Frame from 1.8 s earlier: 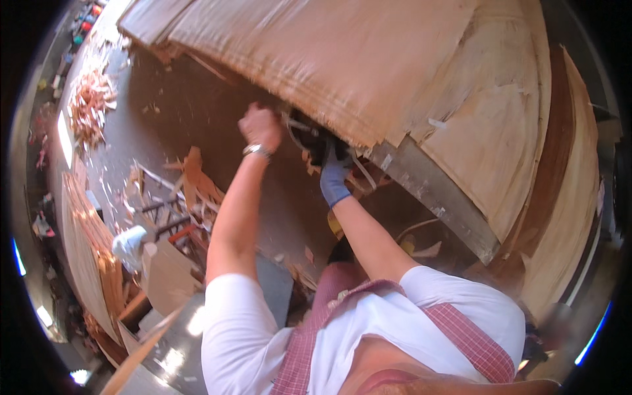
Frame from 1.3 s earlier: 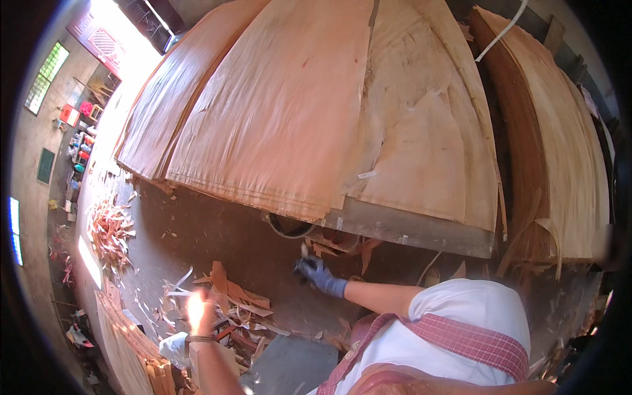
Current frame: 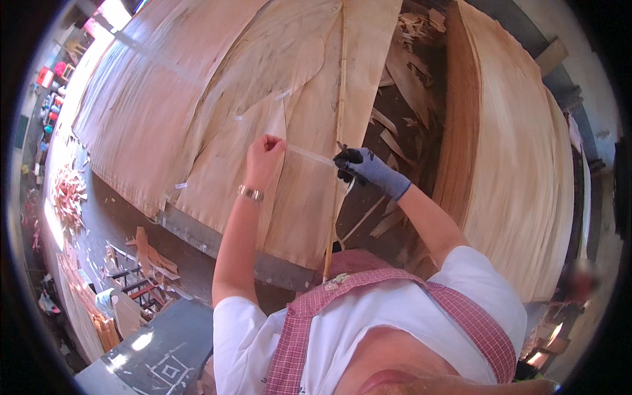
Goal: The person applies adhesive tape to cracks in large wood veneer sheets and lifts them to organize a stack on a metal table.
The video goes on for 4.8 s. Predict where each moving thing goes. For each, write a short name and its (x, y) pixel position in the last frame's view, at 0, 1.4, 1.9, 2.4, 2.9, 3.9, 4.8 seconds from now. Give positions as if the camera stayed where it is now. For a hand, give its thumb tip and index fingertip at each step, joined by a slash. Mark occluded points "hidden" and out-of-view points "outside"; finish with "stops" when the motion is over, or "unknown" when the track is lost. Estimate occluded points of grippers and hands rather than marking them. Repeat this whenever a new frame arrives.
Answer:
small metal knife: (342, 148) (332, 93) (332, 28) (331, 28) (328, 32) (326, 30) (331, 20)
white perforated tape strip: (312, 156) (319, 100) (317, 33) (319, 32) (318, 37) (322, 37) (350, 37)
left hand: (283, 142)/(281, 142) (318, 116)/(304, 93) (319, 80)/(310, 60) (314, 50)/(303, 40) (311, 47)/(308, 35) (316, 43)/(316, 36) (319, 45)/(313, 37)
right hand: (338, 162)/(338, 167) (334, 101)/(339, 108) (331, 34)/(331, 39) (327, 32)/(328, 38) (326, 36)/(327, 42) (329, 35)/(333, 39) (325, 21)/(324, 28)

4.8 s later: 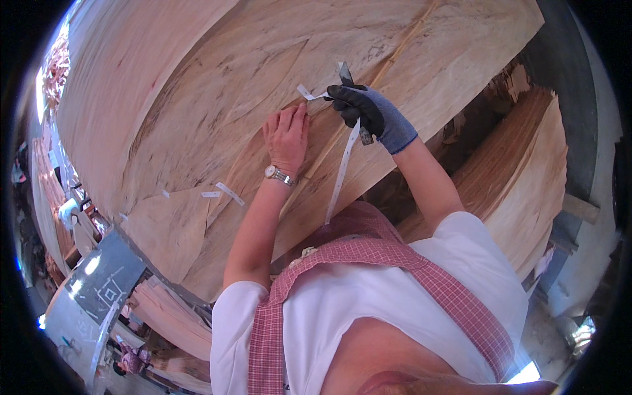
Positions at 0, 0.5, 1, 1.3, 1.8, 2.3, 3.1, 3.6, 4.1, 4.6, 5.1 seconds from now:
small metal knife: (351, 89) (351, 88) (346, 95) (347, 95) (339, 93) (341, 95) (318, 41) (282, 83) (278, 103) (280, 123) (297, 141)
white perforated tape strip: (349, 148) (339, 149) (339, 148) (338, 149) (339, 147) (339, 147) (338, 124) (261, 100) (265, 118) (259, 132) (299, 163)
left hand: (306, 118)/(304, 103) (305, 120)/(311, 104) (308, 113)/(302, 106) (310, 110)/(302, 105) (307, 108)/(305, 104) (313, 115)/(313, 104) (308, 69)/(309, 46) (247, 91)/(242, 93) (263, 134)/(249, 112) (267, 157)/(264, 136) (297, 179)/(290, 158)
right hand: (336, 88)/(330, 98) (335, 89)/(331, 96) (335, 109)/(337, 115) (330, 101)/(329, 108) (334, 111)/(339, 115) (334, 113)/(342, 118) (317, 50)/(322, 49) (274, 102)/(278, 100) (274, 122)/(284, 121) (274, 139)/(277, 143) (297, 160)/(303, 155)

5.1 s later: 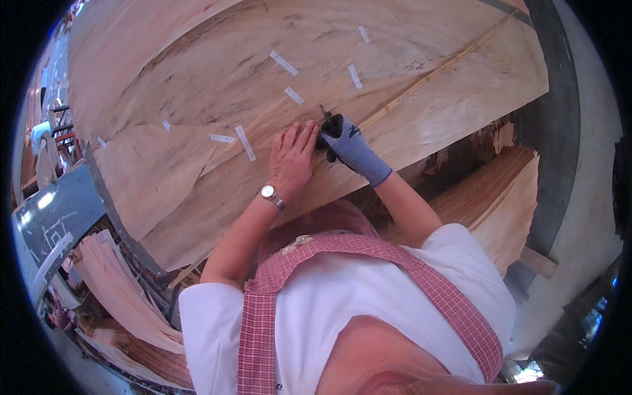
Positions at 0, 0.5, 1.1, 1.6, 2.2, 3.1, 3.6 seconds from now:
small metal knife: (326, 116) (333, 109) (279, 94) (251, 187) (188, 184) (182, 196) (176, 218)
white perforated tape strip: (321, 136) (325, 115) (310, 133) stops
white perforated tape strip: hidden hidden hidden (204, 188) (171, 203) (173, 213) (165, 232)
left hand: (315, 151)/(316, 128) (314, 155)/(314, 130) (271, 134)/(264, 116) (177, 176)/(182, 176) (152, 203)/(145, 195) (172, 229)/(155, 215) (163, 240)/(155, 228)
right hand: (321, 133)/(326, 131) (336, 124)/(337, 118) (284, 112)/(289, 103) (248, 193)/(243, 184) (188, 203)/(195, 202) (184, 210)/(186, 205) (172, 229)/(177, 226)

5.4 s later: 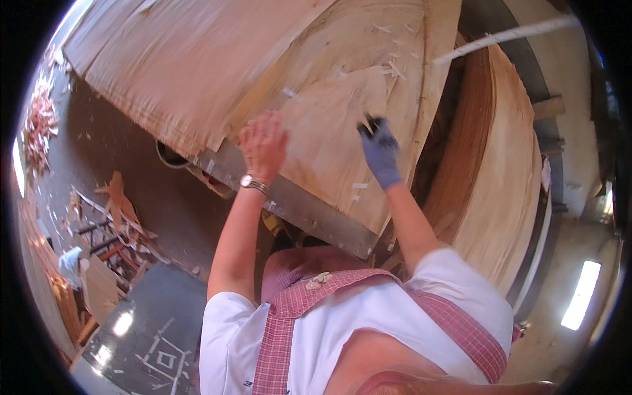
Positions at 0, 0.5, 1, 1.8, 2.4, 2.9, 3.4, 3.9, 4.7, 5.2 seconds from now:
large cracked veneer sheet: (360, 99) (357, 79) (393, 81) (393, 135) (392, 130) (398, 129) (419, 125) (454, 176) (492, 212) (493, 212)
long bamboo stick: (420, 94) (439, 109) (383, 222) (408, 246) hidden hidden hidden hidden hidden hidden
small metal knife: (370, 121) hidden hidden hidden hidden hidden (426, 231) (481, 285) (509, 305) (508, 300)
small ragged veneer piece: hidden hidden (374, 135) (374, 135) (384, 184) (281, 183) (280, 176) (286, 166) stops
left hand: (286, 135)/(271, 113) (309, 112)/(289, 107) (451, 188)/(451, 177) (422, 93)/(420, 71) (383, 161)/(396, 145) (277, 151)/(277, 148) (286, 138)/(296, 117) (416, 227)/(425, 218) (441, 227)/(438, 226) (453, 247)/(450, 247)
right hand: (362, 126)/(373, 118) (391, 224)/(394, 221) (362, 243)/(365, 238) (371, 253)/(385, 246) (385, 235)/(400, 228) (399, 218)/(399, 214) (422, 227)/(416, 228) (479, 283)/(474, 285) (509, 302)/(505, 302) (508, 298)/(506, 296)

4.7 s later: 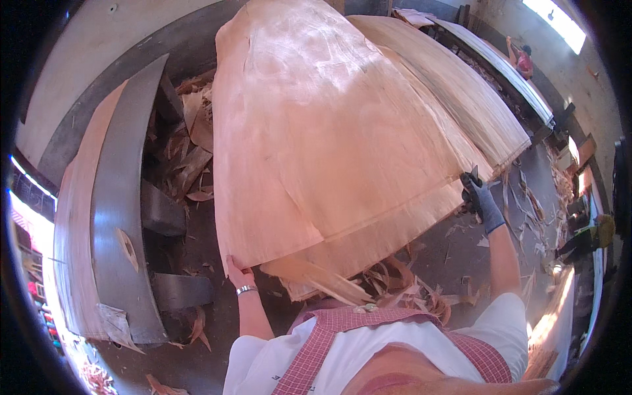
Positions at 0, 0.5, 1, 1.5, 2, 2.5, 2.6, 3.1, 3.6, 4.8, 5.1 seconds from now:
large cracked veneer sheet: (326, 138) (342, 130) (359, 134) (367, 133) (354, 171) (357, 181) (360, 185) (375, 201) (375, 169) (366, 147) (366, 147)
long bamboo stick: hidden hidden hidden hidden hidden hidden hidden hidden (446, 173) (471, 127) (456, 99)
small metal knife: (474, 176) (485, 155) (480, 160) (477, 182) hidden hidden hidden hidden hidden hidden hidden
left hand: (227, 257)/(233, 256) (271, 250)/(273, 252) (307, 248)/(311, 250) (307, 264)/(308, 265) (307, 272)/(311, 273) (302, 284)/(306, 282) (304, 282)/(305, 281) (300, 286)/(307, 289) (352, 264)/(339, 261) (388, 235)/(368, 225) (389, 233)/(369, 226)
right hand: (464, 176)/(462, 182) (479, 156)/(477, 156) (476, 159)/(476, 156) (461, 183)/(461, 179) (459, 190)/(460, 187) (459, 199)/(458, 194) (461, 199)/(460, 194) (460, 201)/(460, 193) (467, 220)/(470, 216) (514, 200)/(517, 201) (490, 149)/(493, 153)

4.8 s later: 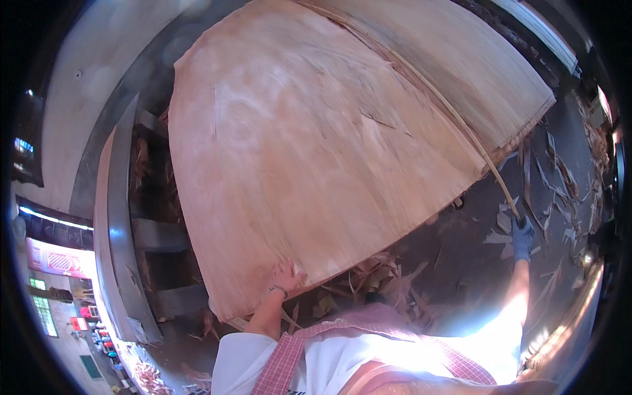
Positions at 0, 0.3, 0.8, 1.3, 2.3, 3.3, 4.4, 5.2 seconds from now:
long bamboo stick: (444, 104) (402, 69) (383, 59) (358, 45) (363, 47) (313, 107) (147, 219) (120, 310)
small metal knife: hidden hidden hidden hidden hidden (375, 173) (225, 290) (147, 335)
curled veneer scrap strip: (239, 324) (239, 324) (239, 324) (239, 324) (239, 324) (239, 324) (208, 391) (133, 347)
right hand: (512, 217)/(520, 218) (469, 143)/(477, 146) (430, 108)/(441, 111) (398, 83)/(411, 82) (410, 78)/(422, 85) (354, 146)/(361, 160) (207, 275)/(218, 280) (138, 327)/(142, 328)

